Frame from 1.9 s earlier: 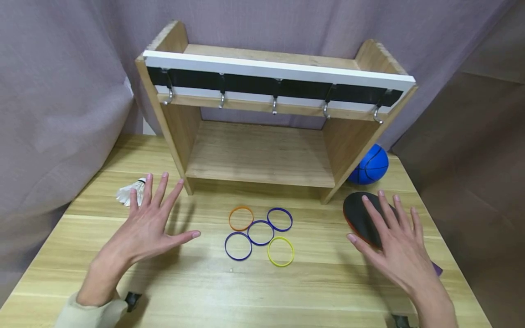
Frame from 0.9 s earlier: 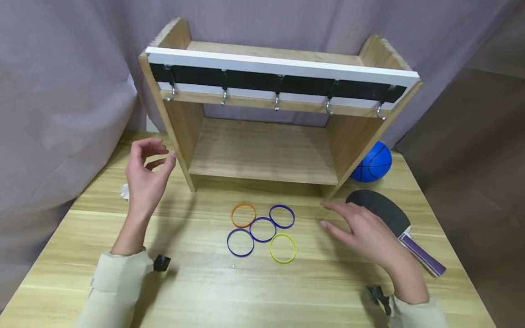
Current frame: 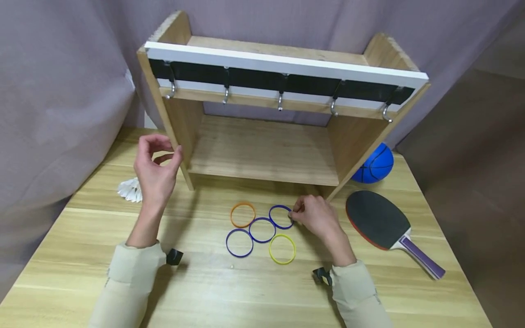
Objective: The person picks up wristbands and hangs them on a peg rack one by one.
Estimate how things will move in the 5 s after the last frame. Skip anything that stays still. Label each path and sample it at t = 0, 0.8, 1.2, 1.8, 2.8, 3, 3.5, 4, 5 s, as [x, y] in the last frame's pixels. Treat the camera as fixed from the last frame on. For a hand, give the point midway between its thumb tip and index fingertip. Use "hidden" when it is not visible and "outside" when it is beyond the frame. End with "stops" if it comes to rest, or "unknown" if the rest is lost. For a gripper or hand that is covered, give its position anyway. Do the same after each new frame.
blue silicone wristband: [281, 217] [286, 215] [292, 204] [391, 135] [377, 135] [383, 136] stops
right hand: [300, 214] [302, 206] [314, 197] [425, 134] [410, 130] [417, 132] [367, 177] [300, 233] [299, 237]

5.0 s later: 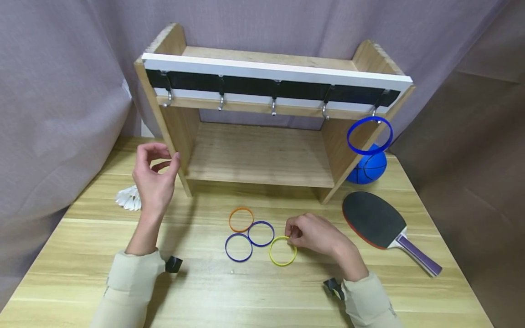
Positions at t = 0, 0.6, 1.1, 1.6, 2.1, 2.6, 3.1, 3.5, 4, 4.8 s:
yellow silicone wristband: [283, 251] [282, 254] [282, 221] [325, 133] [319, 128] stops
right hand: [296, 239] [293, 243] [304, 210] [354, 131] [348, 123] [347, 126] [300, 186] [280, 216] [281, 227] [285, 225]

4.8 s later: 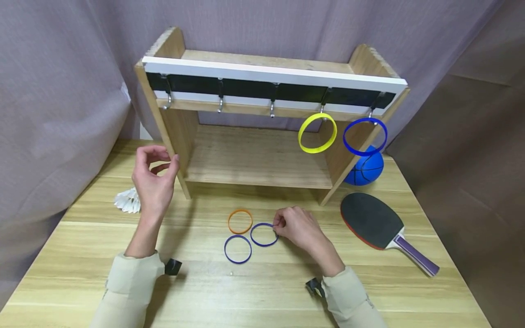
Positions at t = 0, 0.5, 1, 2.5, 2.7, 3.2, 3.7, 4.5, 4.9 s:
blue silicone wristband: [264, 234] [268, 221] [273, 158] [270, 130] stops
right hand: [284, 226] [286, 210] [297, 144] [288, 147] [274, 185] [262, 211] [261, 216] [264, 216] [255, 207]

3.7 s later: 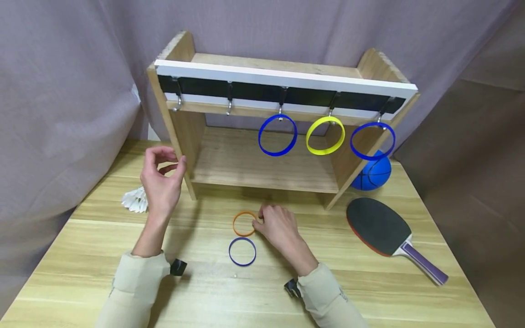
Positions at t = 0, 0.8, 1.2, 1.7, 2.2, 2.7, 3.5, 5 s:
orange silicone wristband: [245, 223] [248, 223] [249, 222] [221, 173] [227, 125] [229, 131] [229, 129] [224, 132]
right hand: [266, 219] [270, 219] [261, 209] [241, 159] [247, 105] [248, 110] [247, 108] [261, 242]

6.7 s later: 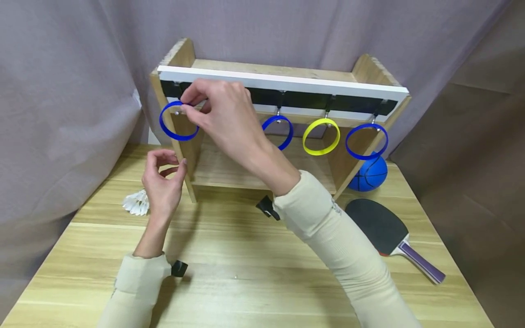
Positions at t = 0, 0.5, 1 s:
right hand: [192, 108] [192, 113] [217, 111]

